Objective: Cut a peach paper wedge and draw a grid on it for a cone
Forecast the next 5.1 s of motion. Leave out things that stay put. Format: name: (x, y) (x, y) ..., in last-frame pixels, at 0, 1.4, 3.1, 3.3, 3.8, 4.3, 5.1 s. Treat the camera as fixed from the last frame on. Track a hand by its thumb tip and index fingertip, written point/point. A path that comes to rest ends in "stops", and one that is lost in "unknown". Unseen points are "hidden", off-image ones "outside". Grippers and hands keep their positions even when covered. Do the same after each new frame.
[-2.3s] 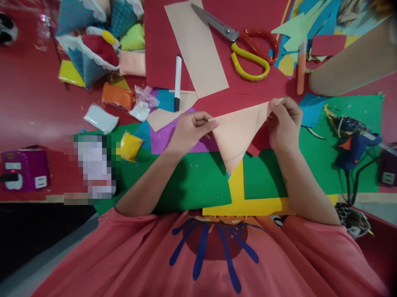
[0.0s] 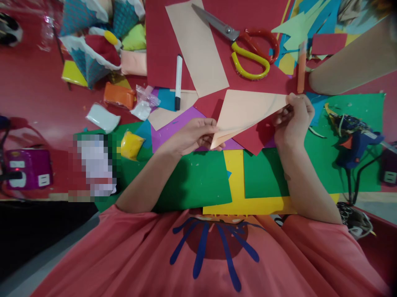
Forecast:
peach paper with a black circle: (243, 111) (237, 119) (250, 105) (228, 110) (224, 127) (227, 141) (225, 135)
left hand: (223, 129)/(215, 133) (219, 119)/(211, 114) (229, 131)/(228, 118) (213, 117)/(230, 125) (174, 113)/(185, 112) (196, 141)/(194, 127) (203, 144)/(204, 134)
right hand: (287, 96)/(291, 109) (245, 115)/(250, 125) (260, 109)/(237, 102) (224, 139)/(213, 119) (224, 151)/(214, 144) (253, 70)/(240, 53) (248, 55)/(247, 29)

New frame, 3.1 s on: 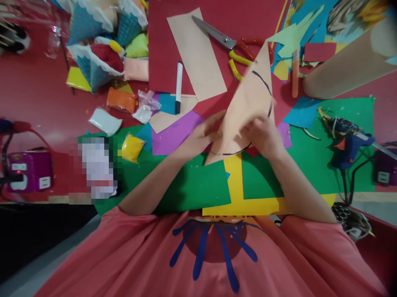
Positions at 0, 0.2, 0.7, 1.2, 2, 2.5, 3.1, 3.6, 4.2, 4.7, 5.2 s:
peach paper with a black circle: (247, 109) (226, 114) (223, 129) (225, 143) (224, 137) (207, 125) (180, 104) (189, 113) (193, 124) stops
scissors with red and yellow handles: (234, 46) (234, 46) (234, 46) (233, 45) (233, 45) (320, 91) (264, 177) (256, 167) (255, 164) (257, 165) (257, 167)
left hand: (227, 133)/(226, 120) (211, 120)/(228, 127) (175, 116)/(185, 116) (195, 143)/(194, 130) (203, 146)/(203, 137) unknown
right hand: (256, 112)/(235, 106) (223, 141)/(212, 122) (223, 152)/(213, 146) (249, 76)/(237, 61) (245, 62)/(243, 38) (335, 86)/(285, 96) (266, 179)/(250, 181) (262, 168)/(242, 171) (258, 165)/(240, 168) (260, 164)/(243, 169) (262, 169)/(245, 171)

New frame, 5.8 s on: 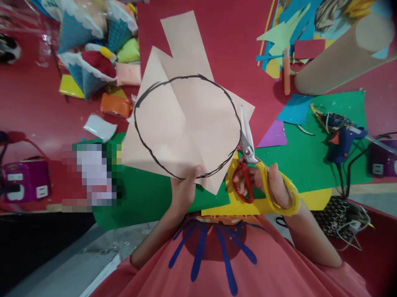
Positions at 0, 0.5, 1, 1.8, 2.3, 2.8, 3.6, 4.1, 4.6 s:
peach paper with a black circle: (187, 126) (188, 127) (185, 126) (180, 127) (186, 132) (187, 132) (189, 133) (193, 140) (192, 141)
scissors with red and yellow handles: (251, 158) (251, 158) (250, 161) (250, 165) (250, 159) (253, 160) hidden hidden (258, 164)
left hand: (200, 165)/(198, 168) (195, 169)/(195, 170) (183, 174)/(187, 170) (181, 166)/(176, 165) (184, 170)/(178, 172) (183, 170)/(177, 165) (181, 171)/(174, 162) (184, 176)/(176, 165) (180, 176)/(173, 163)

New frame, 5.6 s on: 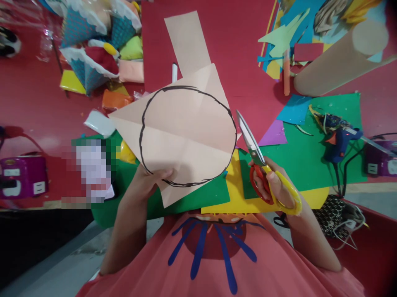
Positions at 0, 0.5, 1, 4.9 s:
peach paper with a black circle: (188, 136) (203, 150) (205, 137) (169, 127)
scissors with red and yellow handles: (259, 161) (263, 132) (263, 134) (248, 164)
left hand: (175, 169)/(167, 157) (179, 169)/(174, 161) (204, 181)/(217, 163) (202, 167)/(210, 178)
right hand: (266, 171)/(249, 165) (241, 147)/(253, 157) (237, 140)/(241, 140) (260, 173)/(236, 169)

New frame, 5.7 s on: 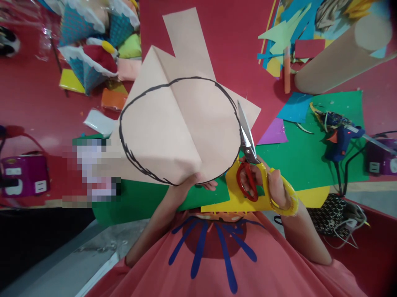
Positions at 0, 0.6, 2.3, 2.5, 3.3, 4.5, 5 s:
left hand: (204, 173)/(213, 185) (196, 173)/(202, 186) (219, 154)/(226, 167) (224, 158)/(229, 173) (221, 161)/(225, 171) (214, 166)/(215, 178) (211, 167)/(212, 178)

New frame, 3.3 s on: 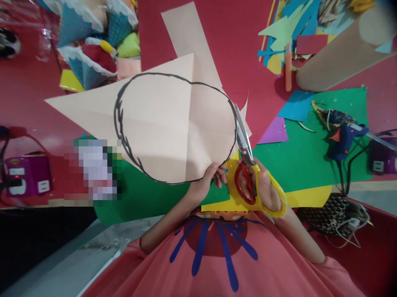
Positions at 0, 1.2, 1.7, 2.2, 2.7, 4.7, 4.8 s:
peach paper with a black circle: (177, 127) (175, 127) (174, 126) (172, 121) (174, 122) (163, 115) (165, 117)
scissors with red and yellow handles: (248, 159) (247, 156) (249, 157) (250, 158) (250, 159) (239, 162) (239, 162)
left hand: (221, 160)/(225, 171) (213, 166)/(215, 177) (211, 166)/(212, 177) (205, 167)/(207, 176) (204, 166)/(208, 177) (208, 147)/(219, 160) (210, 147)/(221, 161)
right hand: (259, 168)/(238, 165) (266, 165)/(235, 159) (263, 168)/(238, 162) (262, 170)/(240, 164) (260, 169)/(239, 165) (252, 172)/(231, 172) (251, 172)/(231, 173)

